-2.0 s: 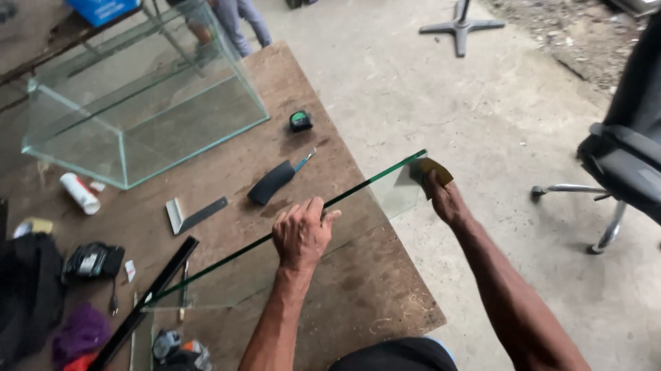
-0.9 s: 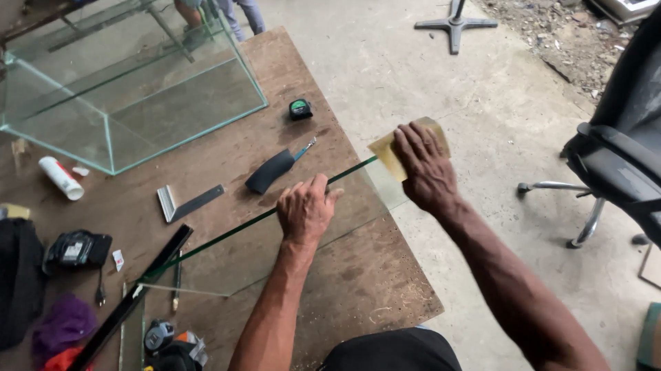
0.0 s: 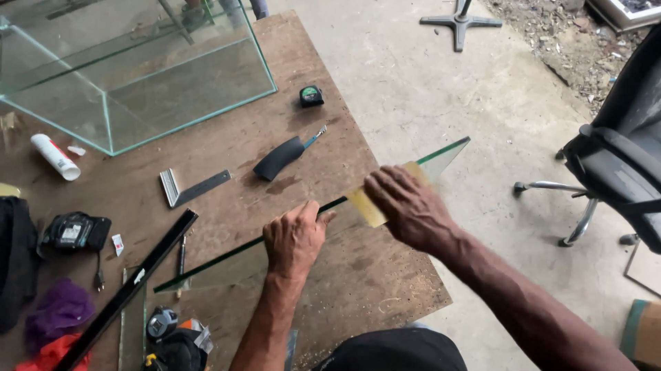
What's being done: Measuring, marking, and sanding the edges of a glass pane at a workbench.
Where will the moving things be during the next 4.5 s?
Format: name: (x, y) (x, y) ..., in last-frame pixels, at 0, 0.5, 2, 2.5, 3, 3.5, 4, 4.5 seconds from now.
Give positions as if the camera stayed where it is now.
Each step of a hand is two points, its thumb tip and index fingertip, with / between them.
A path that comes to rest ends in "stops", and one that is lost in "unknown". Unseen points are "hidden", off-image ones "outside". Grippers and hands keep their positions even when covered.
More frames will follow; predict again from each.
rectangular glass pane: (315, 227) (310, 227) (321, 213) (324, 211) (313, 212) (337, 206) (302, 219) (300, 220)
yellow-backed sandpaper sheet: (384, 194) (445, 152) (456, 131) (434, 173) (423, 138) (359, 181) (351, 176) (285, 212)
left hand: (336, 215)/(311, 223) (334, 219)/(312, 225) (327, 206)/(302, 212) (328, 201)/(303, 207) (329, 198)/(307, 205) (314, 212)/(279, 172) (194, 255)/(191, 256) (209, 248)/(203, 250)
right hand: (386, 210)/(363, 184) (445, 159)/(439, 137) (458, 148)/(462, 123) (438, 174)/(435, 163) (426, 147)/(422, 112) (367, 190)/(343, 161) (345, 181)/(344, 153) (308, 227)/(276, 194)

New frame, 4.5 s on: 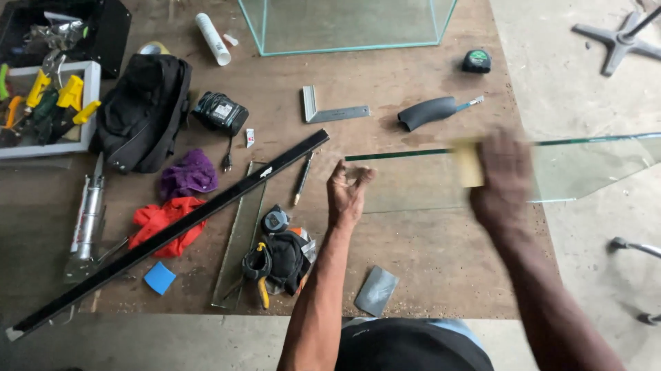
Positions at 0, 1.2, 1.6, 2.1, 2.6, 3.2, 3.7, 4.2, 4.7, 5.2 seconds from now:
rectangular glass pane: (496, 175) (479, 182) (477, 182) (496, 180) (497, 185) (473, 184) (486, 184) (505, 186) (496, 182) (487, 187)
yellow-backed sandpaper sheet: (477, 163) (366, 181) (362, 179) (393, 175) (625, 164) (584, 174) (654, 151) (492, 170) (464, 168) outside
left hand: (379, 170)/(368, 171) (372, 185)/(368, 176) (371, 188)/(355, 168) (375, 179)/(349, 163) (372, 185)/(348, 172) (355, 184)/(345, 184) (362, 183)/(353, 186) (374, 183)/(361, 181) (381, 185)/(372, 178) (368, 185)/(358, 184)
right hand: (494, 187)/(482, 141) (369, 187)/(359, 172) (364, 193)/(355, 177) (393, 184)/(384, 161) (630, 166)/(621, 147) (595, 180)/(585, 149) outside/(654, 140) (495, 181)/(488, 159) (450, 178)/(446, 155) outside

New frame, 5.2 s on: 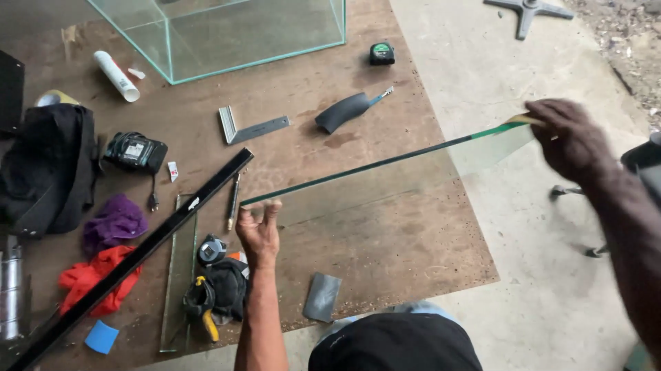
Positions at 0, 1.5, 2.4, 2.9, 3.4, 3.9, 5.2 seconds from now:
rectangular glass pane: (387, 180) (391, 180) (385, 151) (385, 158) (408, 168) (427, 163) (399, 177)
yellow-backed sandpaper sheet: (527, 121) (477, 123) (447, 139) (440, 149) (441, 172) (455, 167) (450, 169)
left hand: (277, 203)/(267, 204) (456, 140)/(443, 123) (466, 96)/(450, 90) (459, 123)/(453, 113) (438, 147)/(435, 143) (439, 142)/(433, 144) (463, 169)/(451, 144)
right hand: (524, 129)/(517, 108) (500, 107)/(495, 97) (429, 150)/(421, 131) (438, 154)/(437, 141) (445, 164)/(437, 163) (494, 160)/(469, 141) (439, 176)/(434, 165)

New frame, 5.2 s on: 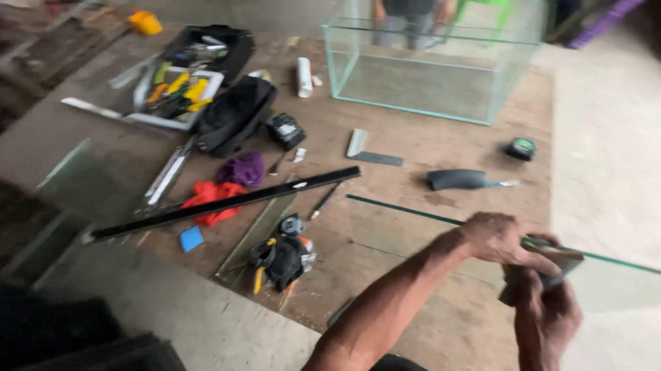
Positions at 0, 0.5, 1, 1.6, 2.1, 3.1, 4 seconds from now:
rectangular glass pane: (485, 249) (502, 254) (513, 253) (501, 255) (520, 251) (515, 252) (533, 260)
yellow-backed sandpaper sheet: (542, 270) (543, 263) (561, 250) (575, 252) (544, 248) (531, 259) outside
left hand: (557, 273)/(556, 250) (555, 264)/(541, 235) (549, 231)/(526, 228) (555, 245)/(549, 231) (568, 246)/(514, 236) (553, 236)/(543, 236) (569, 266)/(555, 251)
right hand: (527, 270)/(527, 259) (550, 254)/(530, 259) (519, 267)/(550, 257) (572, 258)/(573, 268) (562, 262)/(561, 242) (552, 245)/(547, 268) outside

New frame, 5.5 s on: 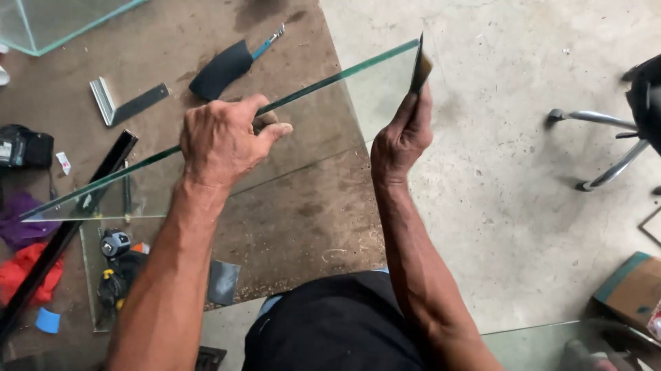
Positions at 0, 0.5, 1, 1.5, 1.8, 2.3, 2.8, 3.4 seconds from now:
rectangular glass pane: (248, 149) (252, 146) (281, 127) (302, 134) (277, 140) (262, 130) (270, 147) (271, 152)
yellow-backed sandpaper sheet: (420, 67) (408, 90) (412, 113) (419, 126) (444, 129) (424, 31) (434, 132) (435, 157)
left hand: (287, 128)/(268, 122) (296, 104)/(264, 109) (307, 43)/(291, 55) (322, 54)/(316, 72) (322, 69)/(305, 86) (323, 88)/(279, 96) (330, 102)/(283, 105) (331, 98)/(281, 103)
right hand: (416, 91)/(423, 64) (418, 101)/(413, 97) (413, 95)/(416, 110) (417, 104)/(424, 124) (455, 123)/(450, 120) (415, 49)/(426, 14) (428, 146)/(434, 126) (431, 161)/(435, 143)

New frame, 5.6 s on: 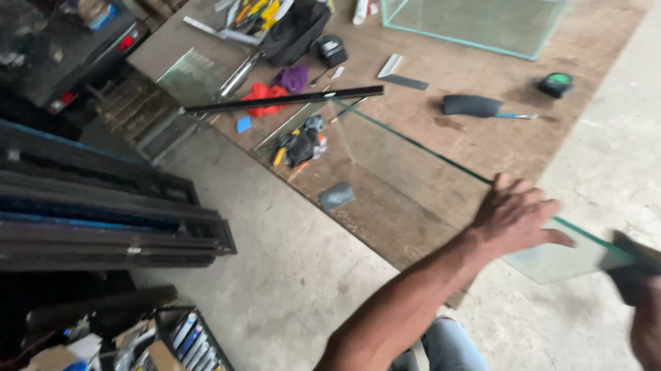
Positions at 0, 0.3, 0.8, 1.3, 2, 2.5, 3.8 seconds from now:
rectangular glass pane: (460, 201) (454, 196) (512, 180) (508, 188) (500, 177) (496, 173) (498, 191)
yellow-backed sandpaper sheet: (632, 266) (603, 275) (615, 260) (594, 262) (601, 252) (629, 250) hidden
left hand: (575, 245)/(550, 211) (574, 251)/(540, 218) (583, 247)/(537, 217) (591, 248)/(540, 222) (580, 243)/(530, 220) (581, 248)/(530, 224) (590, 249)/(532, 224)
right hand: (644, 283)/(633, 281) (626, 290)/(613, 289) (625, 274)/(609, 254) (608, 276)/(583, 254) (618, 278)/(614, 250) (652, 279)/(635, 248) unknown

